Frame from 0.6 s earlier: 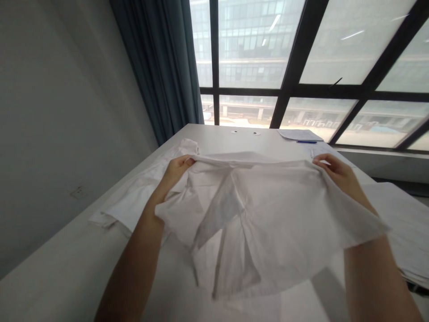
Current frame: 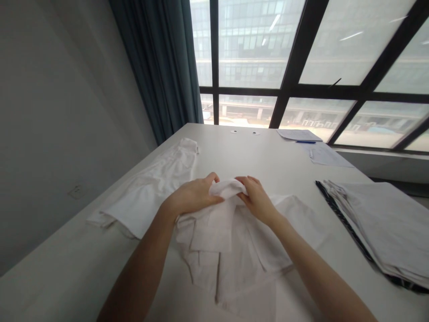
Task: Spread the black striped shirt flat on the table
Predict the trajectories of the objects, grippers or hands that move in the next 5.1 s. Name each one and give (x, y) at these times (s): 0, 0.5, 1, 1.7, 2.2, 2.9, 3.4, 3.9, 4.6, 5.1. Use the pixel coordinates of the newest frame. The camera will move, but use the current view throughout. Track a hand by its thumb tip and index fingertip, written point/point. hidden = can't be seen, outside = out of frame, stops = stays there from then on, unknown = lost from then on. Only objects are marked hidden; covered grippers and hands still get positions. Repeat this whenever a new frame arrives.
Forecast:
white shirt: (241, 241) (254, 238) (252, 242) (255, 242) (266, 229) (237, 242) (243, 232) (219, 225) (218, 249) (203, 242)
left hand: (223, 196)/(220, 188) (183, 164)/(185, 164) (226, 197)/(231, 193) (228, 172)/(230, 170) (243, 221)/(249, 186) (229, 174)/(224, 172) (242, 201)/(237, 179) (174, 176)/(181, 171) (210, 207)/(208, 192) (138, 162)/(145, 161)
right hand: (236, 192)/(233, 184) (270, 169)/(266, 178) (270, 167)/(266, 176) (240, 195)/(241, 168) (274, 172)/(277, 178) (237, 184)/(237, 183) (257, 140)/(256, 139) (293, 136)/(292, 134) (260, 182)/(259, 167) (224, 217)/(224, 220)

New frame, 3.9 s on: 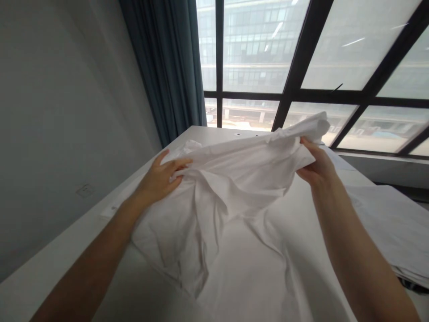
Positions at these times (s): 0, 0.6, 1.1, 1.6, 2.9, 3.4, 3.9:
white shirt: (228, 215) (224, 241) (210, 235) (225, 235) (248, 225) (261, 220) (172, 183)
left hand: (183, 174)/(190, 170) (215, 205)/(213, 190) (150, 161)/(155, 160) (190, 182)/(191, 181) (238, 172)/(250, 184) (219, 248)/(225, 229) (172, 172)/(166, 164)
right hand: (295, 138)/(294, 136) (263, 182)/(262, 168) (228, 214)/(228, 217) (337, 205)/(330, 212) (242, 119)/(245, 120) (269, 116)/(271, 121) (271, 164)/(273, 152)

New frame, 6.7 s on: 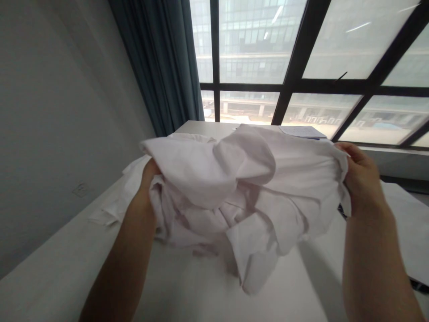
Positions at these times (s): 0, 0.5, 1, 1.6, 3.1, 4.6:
white shirt: (245, 197) (247, 243) (246, 239) (252, 239) (171, 143) (162, 159)
white shirt: (410, 224) (410, 224) (410, 224) (410, 224) (410, 224) (386, 205)
right hand: (326, 153)/(324, 150) (230, 196)/(231, 188) (248, 182)/(241, 179) (244, 195)/(238, 178) (244, 119)/(241, 121) (361, 206)/(364, 213)

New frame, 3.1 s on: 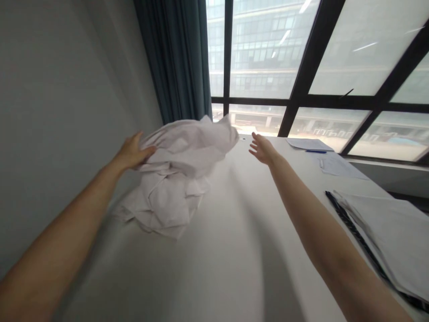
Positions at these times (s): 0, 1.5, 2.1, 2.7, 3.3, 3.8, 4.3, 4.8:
white shirt: (188, 150) (180, 164) (170, 175) (182, 170) (183, 175) stops
white shirt: (392, 237) (391, 220) (360, 219) (275, 217) (268, 230) (267, 232) (264, 231) (258, 214)
left hand: (158, 145)/(144, 134) (169, 188)/(168, 187) (120, 165)/(116, 172) (190, 186)/(187, 187) (259, 228)/(248, 217) (243, 219)/(250, 221) (235, 218)/(242, 222) (219, 200)/(227, 205)
right hand: (251, 131)/(248, 133) (368, 221)/(372, 228) unknown

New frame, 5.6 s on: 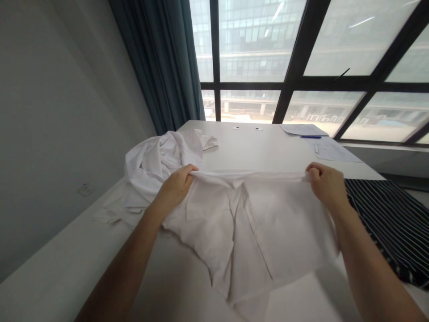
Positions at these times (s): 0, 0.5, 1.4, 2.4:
white shirt: (251, 228) (249, 245) (258, 244) (256, 239)
left hand: (191, 176)/(199, 174) (226, 192)/(230, 189) (229, 184)/(229, 187) (208, 172)/(210, 172)
right hand: (312, 172)/(305, 177) (246, 204)/(239, 199) (266, 183)/(260, 175) (286, 174)/(283, 164)

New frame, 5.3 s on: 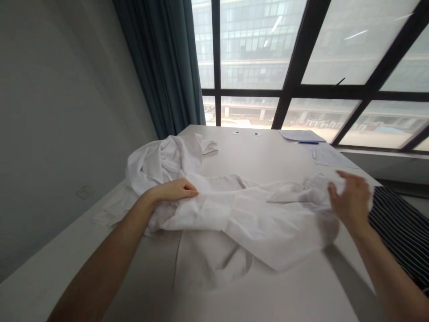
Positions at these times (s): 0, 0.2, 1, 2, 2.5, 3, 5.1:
white shirt: (248, 224) (244, 225) (259, 234) (268, 225) (296, 232) (193, 170) (160, 177)
black striped shirt: (402, 228) (402, 228) (402, 228) (402, 228) (402, 228) (402, 228) (272, 234)
left hand: (201, 194)/(187, 202) (208, 201)/(202, 205) (212, 169)/(216, 164) (249, 219)/(237, 175) (263, 312)/(262, 281) (132, 141)/(125, 140) (256, 213)/(259, 190)
right hand: (326, 182)/(331, 171) (261, 208)/(257, 200) (284, 277)/(290, 295) (351, 152)/(343, 158) (360, 122)/(347, 126) (267, 127)/(271, 115) (289, 173)/(284, 173)

